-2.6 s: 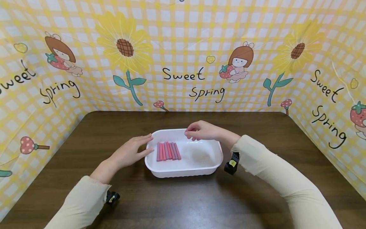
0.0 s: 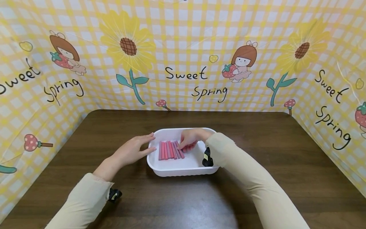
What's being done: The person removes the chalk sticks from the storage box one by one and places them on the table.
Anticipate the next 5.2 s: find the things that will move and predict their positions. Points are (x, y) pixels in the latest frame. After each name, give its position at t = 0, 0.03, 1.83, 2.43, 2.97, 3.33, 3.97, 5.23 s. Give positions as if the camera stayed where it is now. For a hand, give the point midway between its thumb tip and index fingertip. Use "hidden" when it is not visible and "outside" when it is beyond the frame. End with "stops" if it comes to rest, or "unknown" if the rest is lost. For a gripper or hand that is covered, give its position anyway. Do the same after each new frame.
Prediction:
pink chalk stick: (181, 150) (181, 150) (197, 134) (211, 134) (223, 135) (227, 138) (228, 143) (227, 145)
right hand: (175, 149) (175, 149) (191, 134) (204, 134) (216, 134) (221, 137) (222, 142) (222, 144)

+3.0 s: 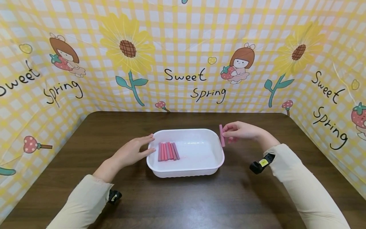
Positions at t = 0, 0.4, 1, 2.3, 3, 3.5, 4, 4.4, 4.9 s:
pink chalk stick: (222, 135) (226, 138) (227, 144) (226, 146) stops
right hand: (215, 135) (220, 138) (221, 143) (221, 145) (213, 135) (204, 134) (192, 136) (180, 140) (171, 143)

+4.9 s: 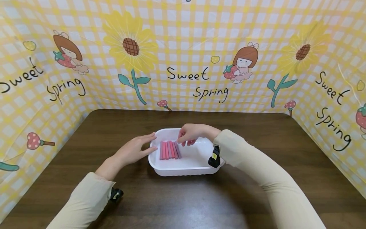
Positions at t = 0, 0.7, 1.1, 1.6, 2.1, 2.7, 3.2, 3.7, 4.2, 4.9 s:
purple chalk stick: (178, 150) (178, 150) (178, 151) (178, 150) (180, 143) (187, 138) (194, 137) (201, 134) (211, 134) (227, 133)
right hand: (172, 142) (173, 146) (173, 149) (173, 149) (174, 144) (181, 137) (188, 136) (195, 134) (204, 133) (220, 132)

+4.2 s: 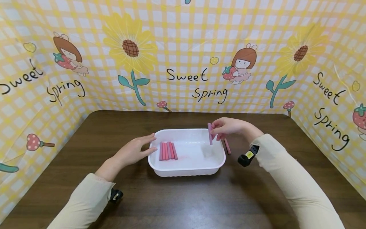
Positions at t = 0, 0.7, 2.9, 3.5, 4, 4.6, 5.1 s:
purple chalk stick: (210, 134) (226, 134) (230, 145) stops
right hand: (204, 133) (219, 133) (223, 144) (223, 139) (215, 133) (201, 133) (190, 135)

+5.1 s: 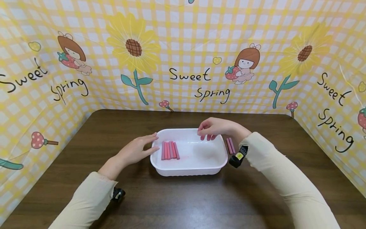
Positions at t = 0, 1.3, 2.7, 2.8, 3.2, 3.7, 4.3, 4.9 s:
pink chalk stick: (177, 151) (177, 151) (177, 151) (178, 151) (180, 145) (183, 140) (191, 135) (199, 135)
right hand: (192, 134) (173, 142) (173, 151) (173, 150) (175, 146) (178, 139) (186, 136) (194, 135)

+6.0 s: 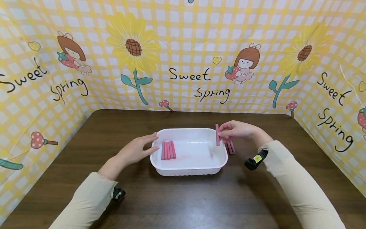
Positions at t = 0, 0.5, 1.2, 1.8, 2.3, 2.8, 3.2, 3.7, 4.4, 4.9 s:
pink chalk stick: (217, 135) (227, 135) (236, 139) (237, 143) (236, 144) stops
right hand: (211, 136) (221, 136) (229, 139) (231, 143) (230, 144) (229, 144) (230, 144) (224, 137) (207, 132) (197, 134)

